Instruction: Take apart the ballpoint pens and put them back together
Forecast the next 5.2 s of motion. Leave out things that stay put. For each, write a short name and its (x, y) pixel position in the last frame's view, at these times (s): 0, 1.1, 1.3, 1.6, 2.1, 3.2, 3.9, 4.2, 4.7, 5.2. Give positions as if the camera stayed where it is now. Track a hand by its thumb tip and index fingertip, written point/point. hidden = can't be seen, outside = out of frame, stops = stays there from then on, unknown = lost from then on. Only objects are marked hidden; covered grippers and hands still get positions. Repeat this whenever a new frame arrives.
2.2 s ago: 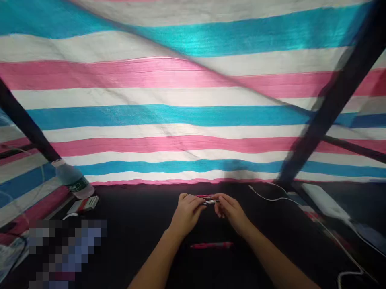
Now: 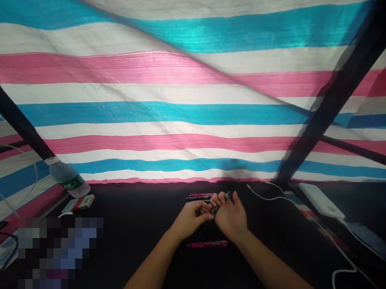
black and grey ballpoint pen: (220, 205) (210, 237) stops
blue ballpoint pen: (200, 200) (200, 200) (200, 200) (203, 202) (205, 200) (207, 202) (206, 202) (208, 202) (206, 196) (206, 202)
left hand: (214, 218)/(212, 213) (204, 239)/(208, 239) (206, 239)/(209, 239) (206, 239)/(209, 240) (198, 203)/(201, 197) (202, 206)/(201, 198) (202, 205)/(203, 204) (203, 207)/(205, 204) (196, 198)/(199, 198) (200, 196)/(197, 203)
right hand: (233, 190)/(227, 204) (211, 202)/(211, 200) (212, 204)/(209, 200) (212, 205)/(208, 200) (214, 196)/(213, 201) (214, 197)/(214, 201) (213, 199)/(213, 201) (213, 200)/(212, 200) (218, 194)/(218, 195) (212, 199)/(213, 201)

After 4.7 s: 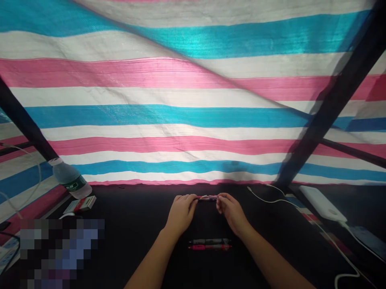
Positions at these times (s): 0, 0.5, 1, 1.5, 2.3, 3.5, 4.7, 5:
blue ballpoint pen: (207, 197) (208, 204) (210, 204) (219, 207) (207, 210) (208, 208) (210, 206) (208, 198)
left hand: (197, 200)/(200, 200) (201, 198)/(198, 205) (205, 206)/(195, 207) (204, 202)/(193, 205) (208, 206)/(199, 210) (207, 203)/(200, 208) (207, 205)/(193, 208) (200, 197)/(189, 204)
right hand: (219, 196)/(219, 198) (213, 201)/(214, 203) (215, 202)/(215, 200) (223, 196)/(219, 200) (208, 213)/(207, 216) (209, 210)/(204, 210) (211, 206)/(207, 206) (217, 196)/(215, 202)

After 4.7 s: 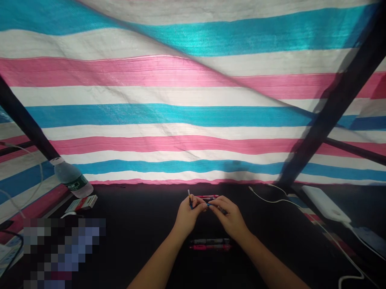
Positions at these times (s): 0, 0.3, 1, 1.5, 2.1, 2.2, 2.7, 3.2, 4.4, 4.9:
blue ballpoint pen: (211, 206) (208, 198) (209, 197) (211, 201) (210, 202) (210, 202) (212, 207) (221, 201) (219, 202) (204, 209)
left hand: (208, 205)/(194, 208) (200, 197)/(190, 204) (200, 196)/(189, 204) (204, 201)/(191, 205) (205, 203)/(192, 207) (205, 203)/(193, 207) (207, 208)/(195, 211) (206, 203)/(192, 208) (200, 207)/(203, 208) (203, 211)/(203, 206)
right hand: (212, 206)/(208, 205) (218, 195)/(216, 202) (219, 196)/(215, 197) (214, 202)/(211, 200) (214, 202)/(210, 199) (213, 202)/(210, 200) (208, 207)/(207, 206) (228, 190)/(222, 193) (219, 204)/(215, 202) (210, 213)/(208, 214)

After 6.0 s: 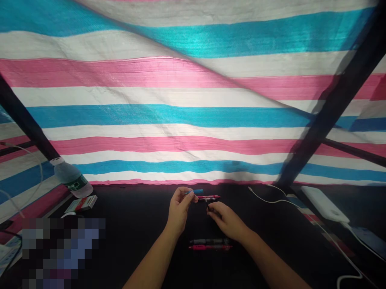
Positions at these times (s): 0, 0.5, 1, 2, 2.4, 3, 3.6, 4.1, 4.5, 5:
blue ballpoint pen: (208, 206) (210, 206) (212, 209) (210, 205) (211, 208) (211, 207) (217, 206) (217, 208) stops
left hand: (193, 193)/(191, 192) (197, 199)/(196, 193) (200, 198)/(201, 198) (194, 193)/(192, 191) (197, 195)/(196, 194) (197, 195)/(197, 194) (200, 199)/(202, 191) (198, 200)/(202, 191) (195, 200)/(201, 192) (197, 205)/(205, 200)
right hand: (210, 212)/(208, 213) (211, 209)/(208, 209) (209, 212)/(206, 209) (212, 208)/(208, 208) (210, 211)/(206, 208) (210, 210)/(206, 208) (212, 206)/(209, 204) (212, 207)/(208, 207) stops

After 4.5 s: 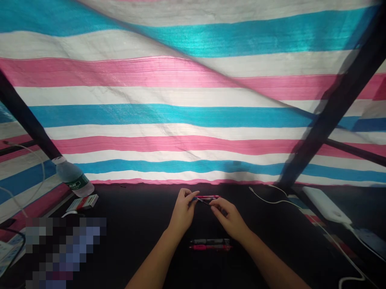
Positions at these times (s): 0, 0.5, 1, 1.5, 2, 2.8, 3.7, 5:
blue ballpoint pen: (218, 208) (217, 210) (219, 205) (222, 201) (215, 195) (206, 204) (207, 208) (217, 201)
left hand: (195, 200)/(201, 192) (197, 205)/(205, 200) (208, 208)/(212, 201) (203, 200)/(202, 195) (202, 200)/(200, 196) (201, 206)/(200, 202) (205, 210)/(204, 207) (209, 211)/(206, 201)
right hand: (212, 207)/(209, 207) (210, 210)/(210, 209) (213, 210)/(208, 201) (222, 195)/(213, 191) (220, 198)/(216, 195) (212, 207)/(210, 203) (209, 210)/(210, 211) (221, 197)/(218, 198)

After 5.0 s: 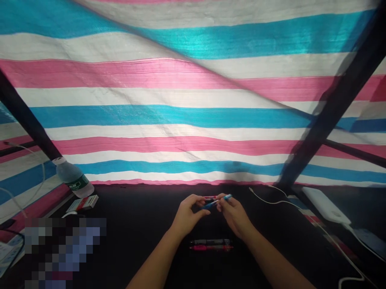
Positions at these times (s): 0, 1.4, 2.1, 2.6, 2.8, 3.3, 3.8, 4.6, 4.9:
blue ballpoint pen: (217, 201) (235, 202) (212, 231) (213, 237) (214, 237) (208, 226) (211, 228) (212, 237) (210, 236)
left hand: (209, 212)/(206, 201) (206, 207)/(209, 209) (202, 236)/(201, 232) (209, 238)/(212, 237) (209, 238)/(211, 237) (199, 208)/(204, 202) (210, 231)/(211, 224) (211, 237)/(211, 237) (200, 204)/(203, 197)
right hand: (221, 198)/(218, 198) (253, 186)/(250, 206) (242, 187)/(237, 193) (218, 202)/(214, 198) (216, 206)/(212, 200) (214, 205)/(213, 206) (219, 197)/(219, 201) (218, 199)/(218, 202) (220, 198)/(221, 204)

